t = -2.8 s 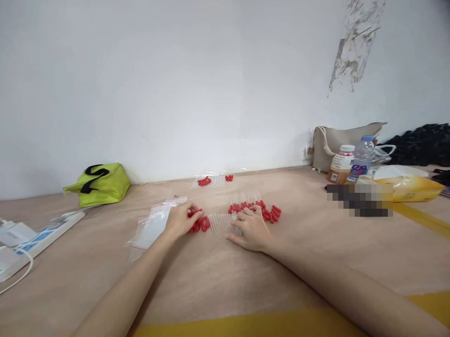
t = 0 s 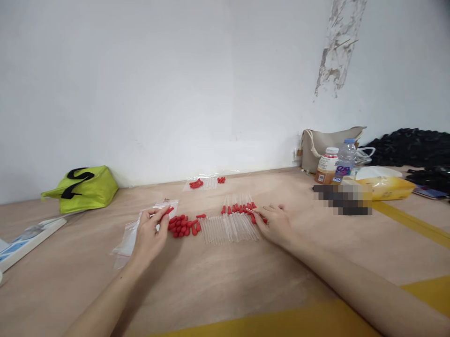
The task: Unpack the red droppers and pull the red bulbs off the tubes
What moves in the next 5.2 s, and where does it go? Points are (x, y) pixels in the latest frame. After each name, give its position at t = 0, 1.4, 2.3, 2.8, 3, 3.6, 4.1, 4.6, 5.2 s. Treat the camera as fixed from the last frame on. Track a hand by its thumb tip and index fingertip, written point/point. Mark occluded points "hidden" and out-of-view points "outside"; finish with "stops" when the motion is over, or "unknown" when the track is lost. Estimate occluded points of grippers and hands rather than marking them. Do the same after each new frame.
red dropper bulb: hidden hidden (220, 242) (224, 246) (223, 244) (176, 208) (188, 205) (186, 209) hidden
clear dropper tube: hidden (219, 206) (236, 239) (236, 243) (235, 242) (248, 214) (231, 228) hidden hidden
left hand: (169, 215)/(172, 207) (220, 208)/(213, 210) (220, 245)/(221, 241) (217, 248)/(224, 249) (218, 246)/(224, 249) (176, 211)/(182, 202) (189, 204)/(185, 204) (194, 208)/(189, 212) (225, 209)/(220, 211)
right hand: (257, 213)/(253, 214) (264, 210)/(264, 215) (242, 238)/(237, 235) (245, 242)/(242, 242) (244, 241)/(242, 241) (249, 216)/(244, 218) (229, 228)/(231, 229) (230, 224)/(234, 220) (257, 227)/(257, 217)

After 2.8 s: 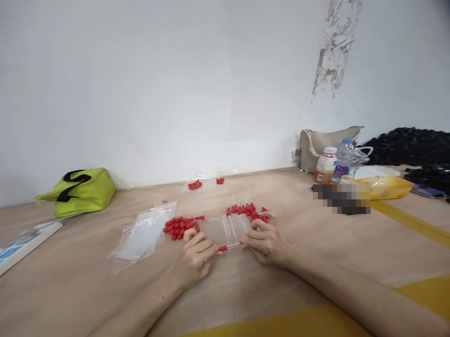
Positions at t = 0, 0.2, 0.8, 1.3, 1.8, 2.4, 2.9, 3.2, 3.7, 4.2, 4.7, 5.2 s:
red dropper bulb: (222, 248) (221, 246) (173, 210) (186, 207) (184, 211) hidden hidden hidden hidden hidden hidden hidden
clear dropper tube: (235, 245) (234, 244) (247, 216) (230, 230) hidden hidden hidden hidden hidden hidden hidden hidden
red dropper bulb: hidden hidden hidden hidden hidden hidden (223, 208) (207, 207) (213, 242) (217, 251) (160, 209) (185, 203)
clear dropper tube: hidden hidden hidden hidden hidden hidden (225, 199) (214, 196) (228, 241) (229, 249) (256, 202) (236, 227)
left hand: (216, 250)/(222, 251) (216, 248)/(222, 251) (174, 213)/(180, 204) (187, 205)/(183, 206) (192, 209)/(187, 214) (223, 210)/(219, 212) (226, 198)/(223, 197) (206, 209)/(206, 212) (212, 245)/(215, 242) (213, 253)/(213, 255) (158, 213)/(162, 207) (184, 205)/(181, 203)
right hand: (243, 244)/(241, 244) (242, 242)/(240, 243) (247, 217)/(242, 219) (228, 230)/(229, 230) (228, 225)/(232, 222) (256, 228)/(256, 218) (225, 251)/(227, 214) (225, 238)/(232, 210) (235, 242)/(230, 238) (238, 249)/(236, 250) (261, 206)/(257, 208) (236, 222)/(234, 224)

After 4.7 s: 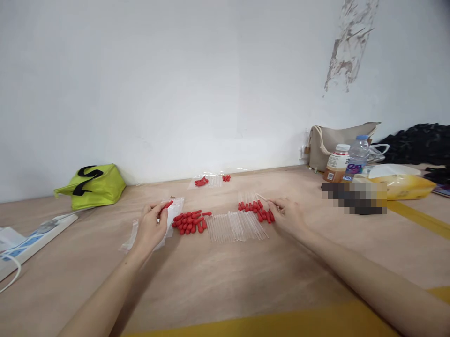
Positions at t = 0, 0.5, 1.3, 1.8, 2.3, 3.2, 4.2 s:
red dropper bulb: (169, 204) (192, 199) (191, 208) hidden hidden hidden hidden
clear dropper tube: (264, 199) (243, 223) hidden hidden hidden hidden hidden
red dropper bulb: hidden hidden hidden hidden hidden (220, 247) (174, 202)
clear dropper tube: hidden hidden hidden hidden hidden (231, 246) (243, 216)
left hand: (167, 208)/(171, 202) (191, 200)/(188, 198) (196, 200)/(192, 203) unknown
right hand: (270, 203)/(265, 205) (244, 219)/(242, 220) (253, 208)/(256, 213) (276, 205)/(276, 212) (279, 208)/(274, 206) (236, 245)/(235, 245) (248, 216)/(245, 218)

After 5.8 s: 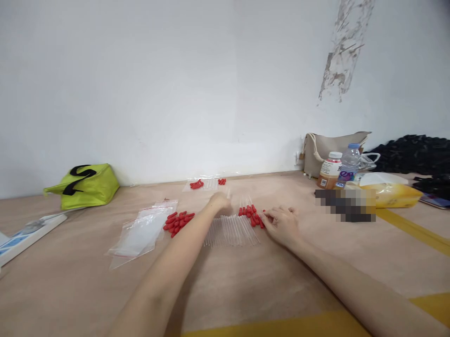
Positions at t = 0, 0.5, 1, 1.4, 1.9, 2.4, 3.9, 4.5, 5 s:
red dropper bulb: hidden (193, 249) (205, 248) (195, 246) (172, 202) (189, 207) hidden hidden hidden
clear dropper tube: (229, 194) (211, 243) (216, 248) (223, 244) (231, 214) (221, 231) hidden hidden hidden
red dropper bulb: hidden hidden hidden hidden hidden hidden (259, 201) (231, 245) (231, 251)
clear dropper tube: hidden hidden hidden hidden hidden hidden (254, 190) (221, 246) (219, 251)
left hand: (231, 195)/(229, 192) (193, 249)/(197, 242) (203, 253)/(207, 246) (190, 247)/(192, 249) (171, 205)/(171, 198) (192, 209)/(188, 209) (220, 246)/(227, 230) (213, 248)/(218, 243) (205, 252)/(212, 253)
right hand: (264, 213)/(264, 219) (237, 239)/(235, 228) (226, 246)/(224, 245) (237, 240)/(236, 243) (237, 217)/(234, 218) (219, 234)/(222, 236) (256, 197)/(260, 203) (233, 245)/(231, 243) (237, 249)/(236, 251)

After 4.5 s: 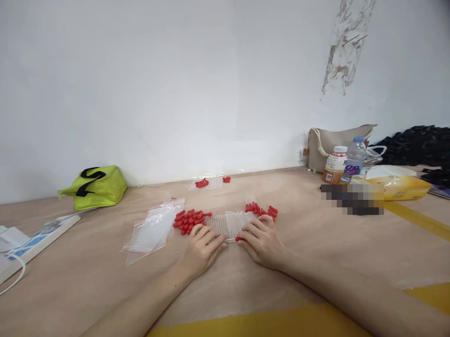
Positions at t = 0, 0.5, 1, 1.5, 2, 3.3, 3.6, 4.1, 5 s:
red dropper bulb: (239, 239) (239, 245) (277, 195) (269, 211) hidden hidden hidden hidden hidden
clear dropper tube: (229, 241) (228, 245) (210, 219) (218, 229) hidden hidden hidden hidden hidden
red dropper bulb: hidden hidden hidden hidden (264, 200) (238, 238) (238, 241) (279, 191) (267, 207)
clear dropper tube: hidden hidden hidden hidden hidden (230, 239) (229, 242) (208, 212) (216, 229)
left hand: (222, 242)/(227, 238) (215, 246)/(221, 247) (209, 225)/(216, 219) (227, 240)/(227, 231) (221, 242)/(215, 223) (226, 241)/(230, 239) (222, 243)/(225, 243) (203, 222)/(211, 211) (221, 239)/(223, 228)
right hand: (241, 239)/(239, 237) (245, 243)/(244, 245) (278, 198)/(277, 195) (267, 206)/(271, 211) (257, 201)/(264, 203) (244, 237)/(239, 237) (246, 239)/(242, 241) (278, 196)/(273, 192) (267, 200)/(271, 207)

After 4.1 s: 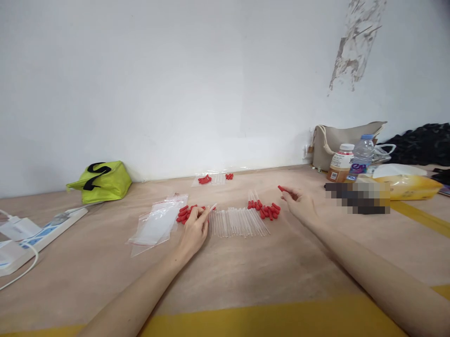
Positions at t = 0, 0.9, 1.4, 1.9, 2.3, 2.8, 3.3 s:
red dropper bulb: (282, 189) (270, 204) hidden hidden hidden hidden hidden
clear dropper tube: (211, 209) (219, 225) hidden hidden hidden hidden hidden
red dropper bulb: hidden hidden (260, 202) (260, 187) (246, 223) (240, 233) (255, 206)
clear dropper tube: hidden hidden (256, 193) (255, 175) (230, 225) (231, 235) (215, 208)
left hand: (206, 218)/(214, 207) (224, 235)/(226, 224) (208, 220)/(212, 217) (209, 221)/(212, 216) (223, 230)/(222, 214) (226, 234)/(227, 235) (206, 220)/(213, 211)
right hand: (281, 194)/(277, 190) (270, 198)/(273, 205) (262, 201)/(266, 205) (258, 181)/(260, 187) (247, 224)/(244, 222) (242, 233)/(241, 232) (260, 213)/(253, 209)

